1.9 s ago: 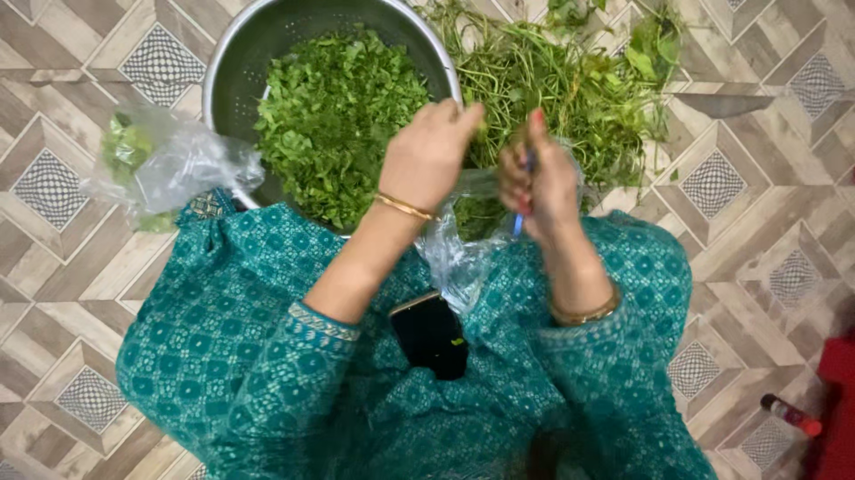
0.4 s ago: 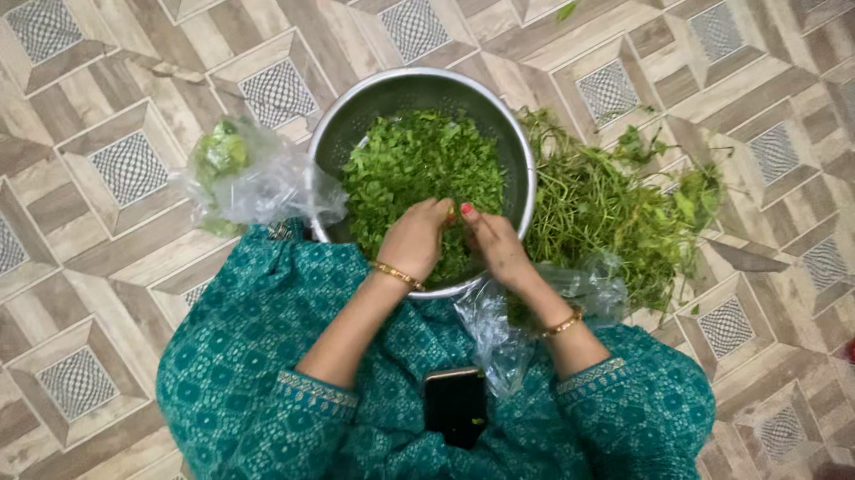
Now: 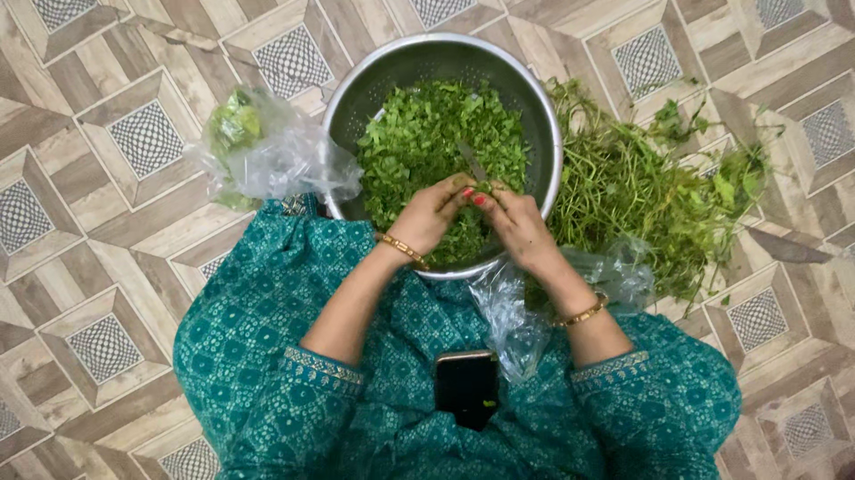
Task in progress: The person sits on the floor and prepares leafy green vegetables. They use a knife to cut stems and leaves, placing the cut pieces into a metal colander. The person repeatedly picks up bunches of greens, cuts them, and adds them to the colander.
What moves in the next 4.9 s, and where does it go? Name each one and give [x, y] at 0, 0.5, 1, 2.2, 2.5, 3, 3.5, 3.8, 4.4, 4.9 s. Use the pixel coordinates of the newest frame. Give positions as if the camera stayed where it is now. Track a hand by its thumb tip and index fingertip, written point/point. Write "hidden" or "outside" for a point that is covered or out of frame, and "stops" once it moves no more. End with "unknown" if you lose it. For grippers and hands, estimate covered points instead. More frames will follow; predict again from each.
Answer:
small knife with blue handle: [481, 177] [482, 173] [478, 169] [492, 175] [492, 172] [493, 166] [493, 160] [530, 110] [534, 116] [529, 159]
small bunch of green dill: [466, 197] [467, 188] [469, 200] [483, 190] [485, 171] [466, 183] [461, 180] [459, 177] [455, 171] [453, 167]
left hand: [466, 196]/[473, 185] [458, 181]/[464, 168] [470, 196]/[476, 191] [470, 194]/[476, 178] [479, 172]/[483, 152] [466, 193]/[458, 175] [458, 185]/[458, 178] [429, 190]/[426, 193] [397, 190]/[392, 180] [449, 169]/[449, 169]
right hand: [486, 195]/[479, 202] [488, 186]/[496, 221] [490, 187]/[493, 208] [499, 178]/[506, 217] [504, 177]/[506, 209] [481, 185]/[487, 209] [484, 154]/[496, 198] [531, 119]/[545, 150] [522, 114]/[540, 135] [521, 173]/[539, 177]

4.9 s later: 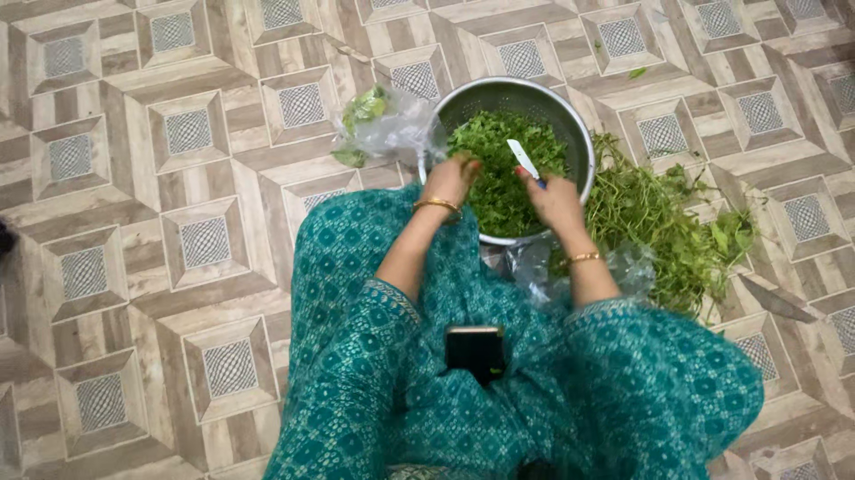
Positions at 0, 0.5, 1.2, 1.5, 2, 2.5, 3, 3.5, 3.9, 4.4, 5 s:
small knife with blue handle: [528, 165] [496, 156] [512, 152] [503, 140] [510, 142] [501, 148] [503, 141] [507, 144] [505, 146] [506, 143] [495, 145]
small bunch of green dill: [470, 167] [490, 176] [502, 149] [485, 154] [501, 147] [492, 157] [485, 148] [495, 150] [479, 149] [497, 157] [489, 159]
left hand: [467, 166]/[467, 169] [497, 177]/[505, 173] [484, 148]/[492, 141] [474, 147]/[481, 143] [490, 153]/[495, 145] [492, 156]/[495, 149] [479, 144]/[483, 144] [486, 154]/[488, 150] [474, 145]/[479, 139] [492, 158]/[499, 150] [485, 153]/[491, 152]
right hand: [520, 171]/[534, 186] [499, 169]/[498, 178] [518, 141]/[516, 173] [504, 147]/[506, 176] [514, 139]/[509, 169] [501, 147]/[504, 177] [505, 147]/[508, 183] [508, 148]/[499, 173] [508, 152]/[509, 184] [508, 149]/[508, 183] [500, 149]/[504, 181]

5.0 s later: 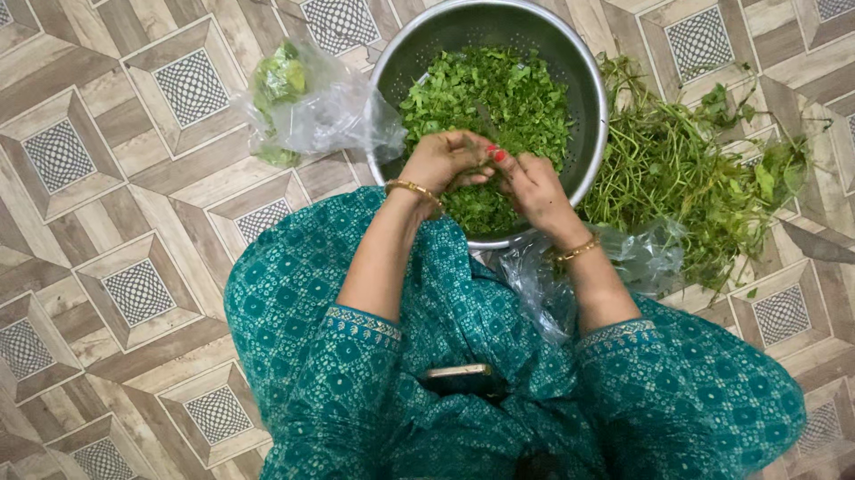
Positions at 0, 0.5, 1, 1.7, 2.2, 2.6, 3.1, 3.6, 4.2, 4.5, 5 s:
small knife with blue handle: [496, 141] [513, 151] [499, 134] [493, 128] [513, 121] [530, 108] [549, 116] [605, 110] [621, 188] [668, 208] [747, 221]
clear plastic bag of dill: [581, 273] [581, 273] [581, 273] [581, 273] [581, 273] [581, 273] [581, 273] [581, 273] [581, 273] [602, 253] [659, 265]
small bunch of green dill: [489, 156] [509, 142] [501, 146] [500, 141] [477, 141] hidden hidden hidden hidden hidden hidden
left hand: [482, 150]/[490, 144] [490, 150]/[495, 140] [489, 150]/[487, 129] [480, 148]/[481, 132] [466, 137]/[466, 122] [478, 130]/[476, 110] [468, 143]/[477, 131] [496, 130]/[516, 107] [503, 137]/[523, 116] [573, 256]/[581, 251] [588, 259]/[590, 251]
right hand: [504, 152]/[511, 186] [522, 145]/[518, 178] [509, 146]/[513, 183] [500, 149]/[506, 180] [516, 135]/[526, 173] [540, 120]/[552, 141] [531, 144]/[567, 138] [586, 123]/[605, 139] [606, 221]/[634, 198] [682, 236]/[684, 223] [721, 252]/[761, 225]

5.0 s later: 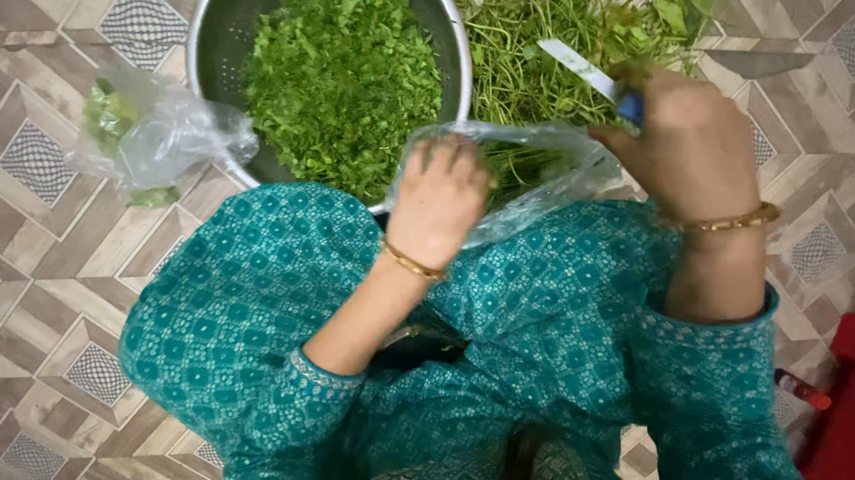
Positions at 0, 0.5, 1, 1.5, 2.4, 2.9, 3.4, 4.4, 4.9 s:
small knife with blue handle: [604, 84] [554, 97] [540, 137] [666, 99] [586, 122] [613, 82] [565, 98] [588, 94] [595, 94]
long-stemmed dill sprigs: [518, 167] [522, 165] [506, 168] [527, 151] [517, 157] [472, 169] [490, 164] [504, 146] [442, 122]
left hand: [474, 188]/[476, 178] [491, 159]/[490, 159] [500, 177]/[500, 171] [492, 151]/[503, 137] [502, 153]/[499, 148] [467, 133]/[482, 132] [482, 135]/[491, 129] [474, 120]/[485, 111] [441, 107]/[456, 102]
right hand: [592, 130]/[619, 82] [545, 138]/[572, 101] [540, 177]/[540, 153] [630, 132]/[633, 128] [572, 165]/[567, 131] [556, 123]/[562, 86] [520, 118]/[526, 115] [542, 116]/[552, 108] [551, 114]/[563, 107]

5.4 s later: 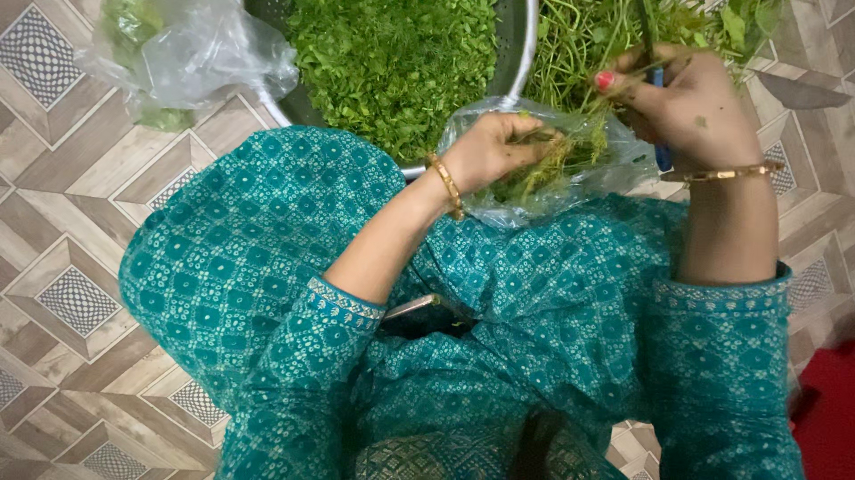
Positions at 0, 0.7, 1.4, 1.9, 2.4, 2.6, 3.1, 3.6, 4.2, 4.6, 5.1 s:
small knife with blue handle: [656, 77] [738, 64] [740, 37] [595, 71] [599, 95] [600, 106] [550, 122] [662, 96] [635, 118] [640, 109] [632, 128]
long-stemmed dill sprigs: [550, 153] [525, 129] [507, 99] [522, 113] [510, 138] [518, 119] [506, 115] [552, 131] [554, 178] [535, 172] [514, 117]
left hand: [548, 155]/[560, 139] [532, 117]/[538, 110] [520, 102]/[531, 99] [512, 127]/[510, 135] [504, 145]/[498, 130] [514, 136]/[513, 131] [529, 114]/[534, 111] [532, 120]/[534, 145] [545, 170]/[556, 176] [527, 152]/[537, 171] [518, 108]/[519, 139]
right hand: [601, 81]/[608, 78] [680, 48]/[674, 38] [701, 34]/outside [565, 93]/[584, 59] unknown

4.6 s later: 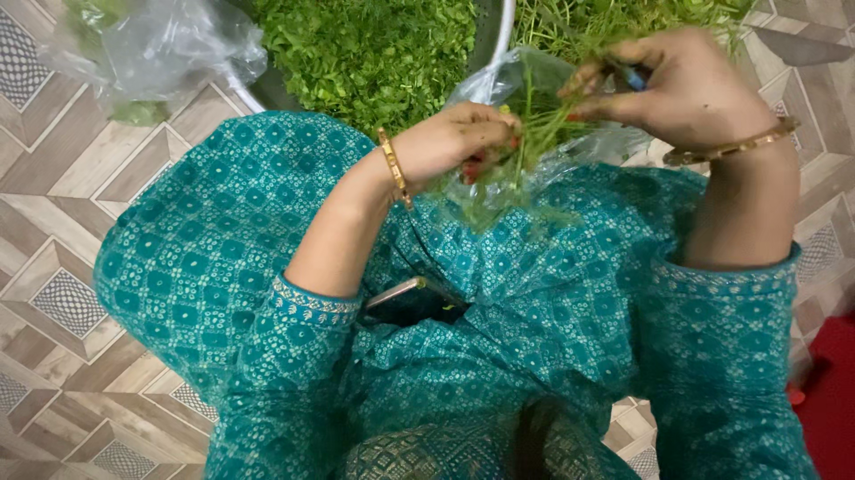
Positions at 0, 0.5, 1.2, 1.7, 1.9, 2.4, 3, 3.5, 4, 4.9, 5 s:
small knife with blue handle: [631, 76] [624, 98] [643, 41] [636, 30] [604, 44] [597, 42] [595, 54] [588, 53] [590, 59] [593, 68] [595, 58]
long-stemmed dill sprigs: [521, 149] [496, 90] [460, 57] [501, 91] [498, 89] [506, 80] [509, 80] [511, 101] [466, 64] [513, 91] [518, 83]
left hand: [511, 129]/[523, 148] [499, 80]/[502, 114] [465, 40]/[477, 75] [506, 74]/[518, 120] [508, 80]/[528, 109] [498, 72]/[514, 109] [504, 84]/[521, 101] [507, 92]/[524, 100] [466, 45]/[478, 64] [507, 90]/[528, 103] [503, 84]/[524, 104]
right hand: [575, 114]/[573, 86] [592, 120]/[601, 100] [586, 43]/[577, 27] outside [547, 32]/[544, 42] [539, 34]/[551, 33] [532, 40]/[526, 42] [535, 35]/[523, 41] [572, 156]/[574, 131] [560, 91]/[589, 65] [567, 74]/[604, 57]

